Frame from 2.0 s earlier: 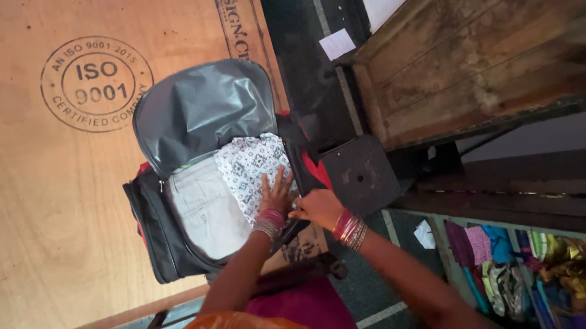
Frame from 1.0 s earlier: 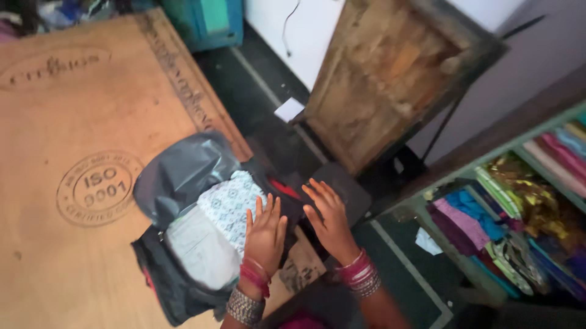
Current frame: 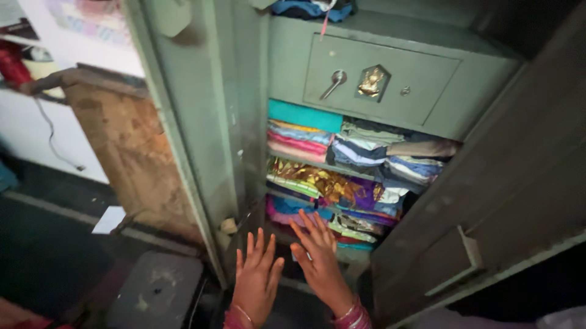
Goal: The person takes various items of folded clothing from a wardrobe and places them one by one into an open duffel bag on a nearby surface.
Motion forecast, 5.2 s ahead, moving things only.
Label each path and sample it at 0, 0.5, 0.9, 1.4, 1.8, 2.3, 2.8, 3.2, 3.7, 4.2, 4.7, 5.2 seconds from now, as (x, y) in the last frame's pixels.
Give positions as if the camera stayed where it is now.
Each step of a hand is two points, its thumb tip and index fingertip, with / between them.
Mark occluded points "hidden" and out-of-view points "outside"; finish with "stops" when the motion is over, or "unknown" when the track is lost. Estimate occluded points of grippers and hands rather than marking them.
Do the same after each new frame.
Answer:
white garment with dark circles and line print: hidden outside outside outside outside outside outside outside outside (318, 34) (322, 103) (322, 156)
stack of folded white, dark and blue clothes: (311, 9) (311, 9) (311, 9) (311, 9) outside outside outside outside outside outside outside hidden
left hand: (281, 262)/(272, 236) (298, 198)/(293, 174) (309, 117)/(310, 106) (333, 88)/(334, 78) (338, 80)/(339, 72) (327, 57)/(331, 50) (358, 7)/outside outside (320, 9)/outside (312, 60)/(323, 46) (298, 107)/(314, 91) (298, 184)/(304, 173)
right hand: (292, 248)/(291, 221) (302, 177)/(297, 161) (319, 90)/(312, 88) (300, 42)/(285, 1) (312, 37)/(304, 11) (411, 24)/(402, 3) outside outside (370, 39)/(359, 17) (368, 54)/(366, 39) (370, 92)/(347, 100) (367, 144)/(362, 143)

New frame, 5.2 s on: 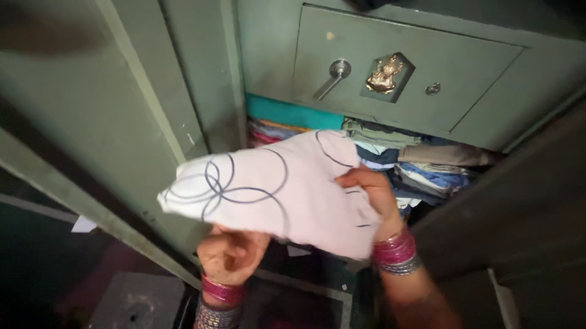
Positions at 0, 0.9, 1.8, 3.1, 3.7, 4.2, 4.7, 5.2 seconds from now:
white garment with dark circles and line print: (279, 192) (245, 312) outside outside outside outside outside outside
left hand: (235, 232)/(246, 218) (193, 295)/(196, 266) outside outside outside outside outside outside
right hand: (348, 182)/(340, 179) (294, 269)/(277, 241) outside outside outside outside outside outside

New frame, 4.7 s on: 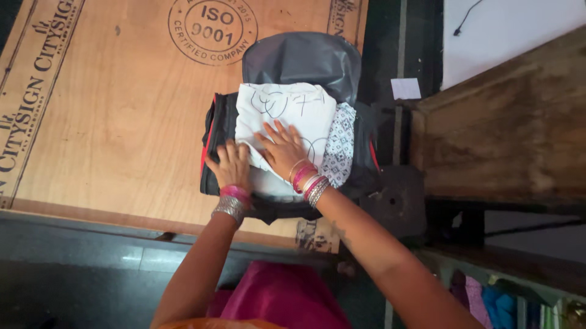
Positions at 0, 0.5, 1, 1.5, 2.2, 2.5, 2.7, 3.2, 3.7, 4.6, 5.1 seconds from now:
white garment with dark circles and line print: (284, 133) (285, 141) (286, 138) (289, 133) (359, 96) stops
left hand: (241, 159)/(240, 150) (235, 117)/(227, 91) (244, 129)/(246, 112) (244, 170)/(228, 141) (358, 256)/(365, 218) (467, 317)/(497, 283) outside/(569, 309) outside outside unknown
right hand: (265, 153)/(256, 133) (245, 181)/(237, 149) (245, 173)/(241, 131) (248, 163)/(247, 133) (384, 265)/(392, 238) outside/(538, 312) outside outside outside unknown

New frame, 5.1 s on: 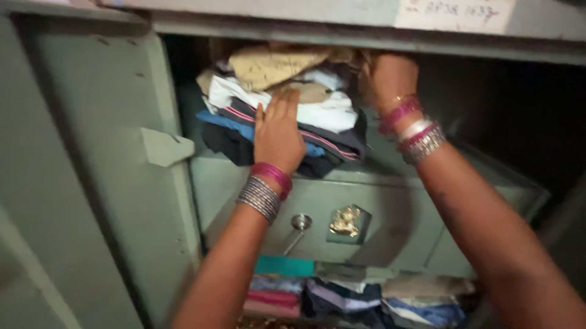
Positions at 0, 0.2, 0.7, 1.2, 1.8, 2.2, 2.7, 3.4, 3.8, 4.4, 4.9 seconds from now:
pale yellow floral garment: (286, 64) (284, 75) (292, 222) outside outside outside outside hidden hidden hidden hidden
left hand: (293, 127)/(294, 89) (304, 124)/(297, 109) (279, 227)/(295, 215) (259, 302)/(281, 289) outside outside outside unknown
right hand: (362, 68)/(369, 58) (350, 104)/(352, 70) (299, 313)/(290, 252) (333, 281)/(323, 240) outside outside outside unknown

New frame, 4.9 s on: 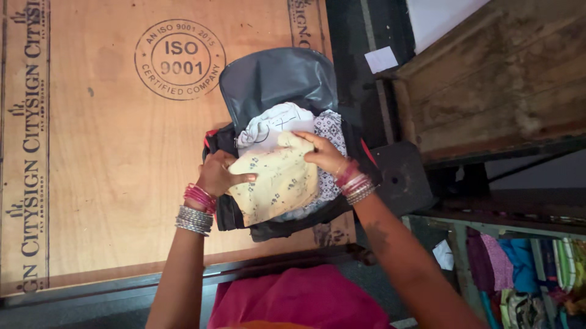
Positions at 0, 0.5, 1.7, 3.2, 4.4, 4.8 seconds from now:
pale yellow floral garment: (273, 181) (267, 160) (237, 165) stops
left hand: (251, 178)/(230, 164) (267, 162)/(258, 142) (305, 177)/(291, 148) outside unknown
right hand: (305, 158)/(292, 133) (268, 160)/(264, 136) (310, 184)/(321, 156) outside unknown

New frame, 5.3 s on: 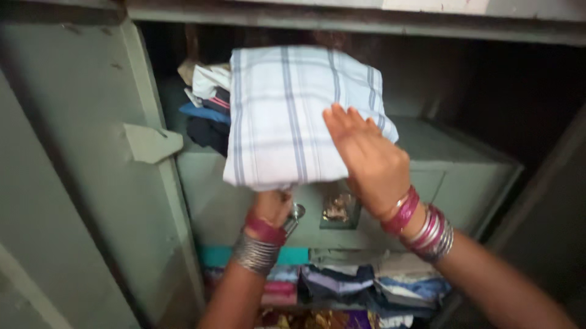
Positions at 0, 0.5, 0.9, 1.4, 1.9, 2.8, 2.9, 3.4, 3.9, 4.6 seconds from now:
white and blue plaid garment: (302, 117) (274, 274) outside outside outside hidden hidden hidden hidden hidden
left hand: (292, 183)/(279, 153) (265, 295)/(264, 257) outside/(252, 327) outside unknown
right hand: (355, 149)/(329, 110) outside/(287, 289) outside/(309, 301) outside outside unknown

